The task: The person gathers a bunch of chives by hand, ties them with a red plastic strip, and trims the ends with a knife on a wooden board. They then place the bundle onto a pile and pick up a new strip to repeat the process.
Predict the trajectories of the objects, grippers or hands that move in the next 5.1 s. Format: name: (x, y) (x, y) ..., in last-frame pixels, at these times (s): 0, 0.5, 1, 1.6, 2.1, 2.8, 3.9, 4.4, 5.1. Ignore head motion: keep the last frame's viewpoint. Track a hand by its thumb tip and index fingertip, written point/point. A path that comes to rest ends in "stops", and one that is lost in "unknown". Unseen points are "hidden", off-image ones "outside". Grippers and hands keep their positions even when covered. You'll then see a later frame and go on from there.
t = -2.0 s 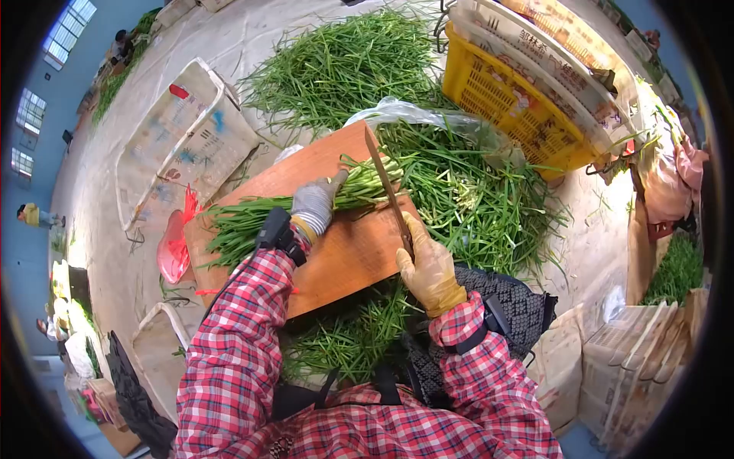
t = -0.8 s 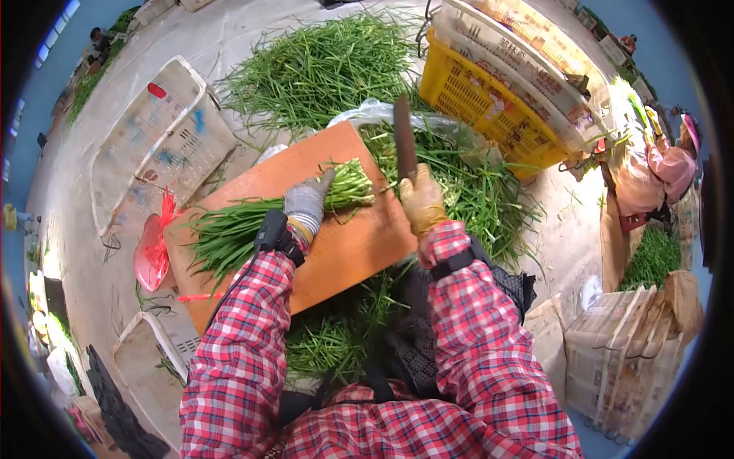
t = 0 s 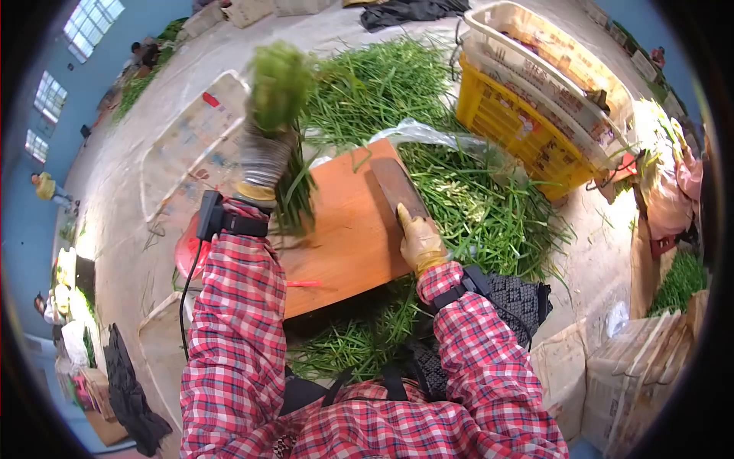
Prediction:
bunch of green chives: (284, 143) (149, 185) (336, 159) (318, 332) (258, 188) (300, 333) (348, 435) (332, 430) (268, 456)
knife with wooden handle: (399, 195) (409, 184) (458, 172) (453, 204) (453, 191) (402, 203) (317, 374) stops
left hand: (292, 126)/(270, 92) (127, 167)/(97, 164) (338, 148)/(327, 144) (291, 302)/(303, 287) (216, 180)/(215, 175) (291, 330)/(299, 306) (328, 380)/(346, 377) (292, 436)/(318, 432) outside/(284, 428)
right hand: (411, 236)/(402, 207) (420, 236)/(423, 197) (462, 217)/(469, 179) (454, 223)/(458, 192) (455, 220)/(461, 191) (421, 238)/(410, 210) outside (324, 427)/(322, 422) (232, 458)/(216, 430)

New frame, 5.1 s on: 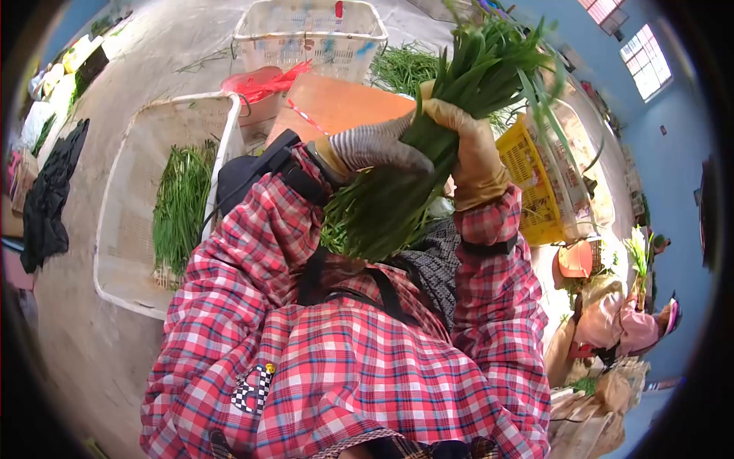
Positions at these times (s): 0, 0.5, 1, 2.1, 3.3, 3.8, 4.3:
bunch of green chives: (436, 138) (440, 108) (508, 165) (286, 134) (257, 135) (249, 135) (246, 138)
left hand: (427, 171)/(448, 135) (433, 170)/(431, 131) (366, 148)/(371, 99) (238, 37)/(302, 10) (208, 80)/(233, 67) (198, 86)/(215, 66) (198, 95)/(211, 77)
right hand: (437, 106)/(432, 88) (401, 129)/(430, 93) (540, 131)/(527, 106) (418, 173)/(396, 133) (351, 203)/(337, 191) (373, 211)/(349, 181) (366, 226)/(365, 222)

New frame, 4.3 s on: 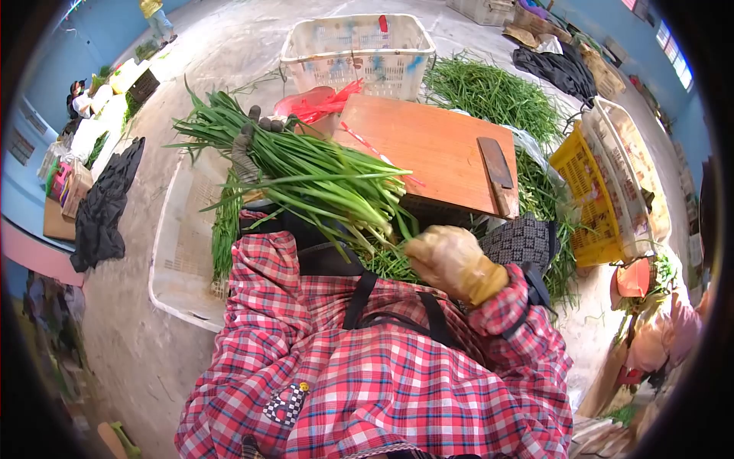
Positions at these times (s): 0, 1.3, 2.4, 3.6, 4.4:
bunch of green chives: (298, 169) (293, 173) (294, 183) (286, 189) (273, 207)
left hand: (246, 129)/(258, 110) (248, 142)/(265, 114) (229, 143)/(247, 122) (226, 155)/(244, 137) (215, 152)/(233, 134)
right hand: (417, 257)/(416, 254) (360, 208)/(360, 191) (402, 224)/(399, 218) (444, 236)/(440, 219) (444, 240)/(435, 217)

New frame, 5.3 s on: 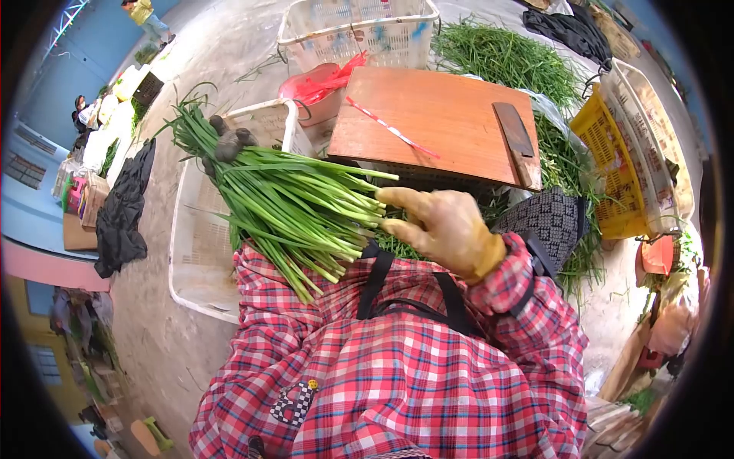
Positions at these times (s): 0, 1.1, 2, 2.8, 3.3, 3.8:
bunch of green chives: hidden hidden (308, 176) (296, 166) (299, 161) (292, 155)
right hand: (390, 226)/(390, 201) (431, 212)/(434, 208) (404, 214)/(416, 217) (395, 198)/(411, 189) (441, 217)/(448, 216) (399, 224)/(384, 185)

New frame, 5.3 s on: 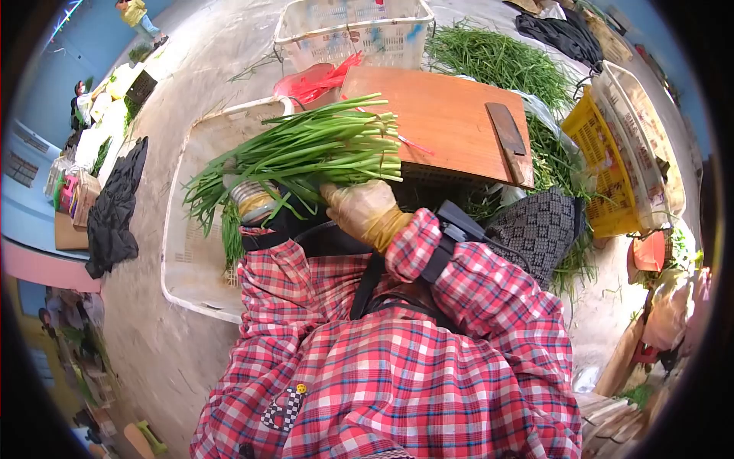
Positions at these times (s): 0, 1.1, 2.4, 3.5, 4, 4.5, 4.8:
bunch of green chives: (296, 151) (285, 143) (291, 157) (287, 161) (275, 163) (273, 172) (280, 176)
left hand: (232, 155)/(247, 140) (221, 161)/(233, 147) (237, 161)/(249, 151) (217, 154)/(230, 137) (205, 158)/(213, 140) (216, 155)/(228, 129) (226, 157)/(237, 136)
right hand: (332, 213)/(330, 187) (368, 193)/(364, 183) (477, 244)/(476, 237) (399, 184)/(395, 196) (460, 227)/(460, 227) (366, 190)/(375, 172) (373, 184)/(375, 184)

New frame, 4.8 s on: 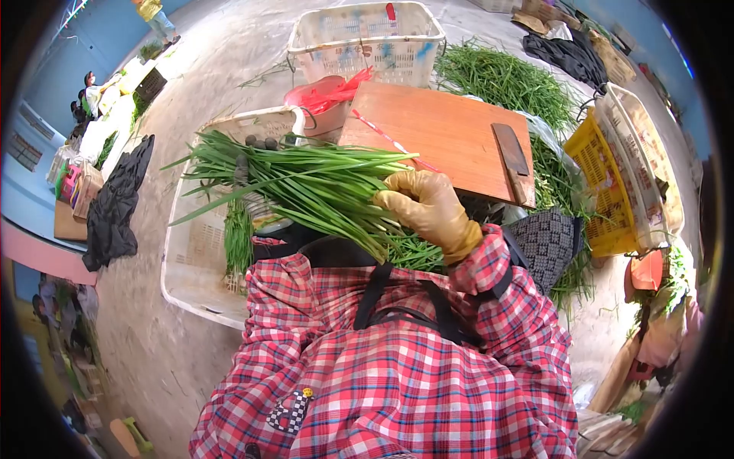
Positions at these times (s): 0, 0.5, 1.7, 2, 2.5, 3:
left hand: (240, 161)/(253, 141) (219, 168)/(228, 149) (218, 165)/(229, 140) (224, 163)/(236, 135) (232, 164)/(244, 154) (231, 161)/(244, 144)
right hand: (385, 196)/(387, 197) (494, 241)/(499, 250) (438, 225)/(432, 219) (380, 221)/(379, 213) (466, 244)/(468, 237) (386, 220)/(391, 213)

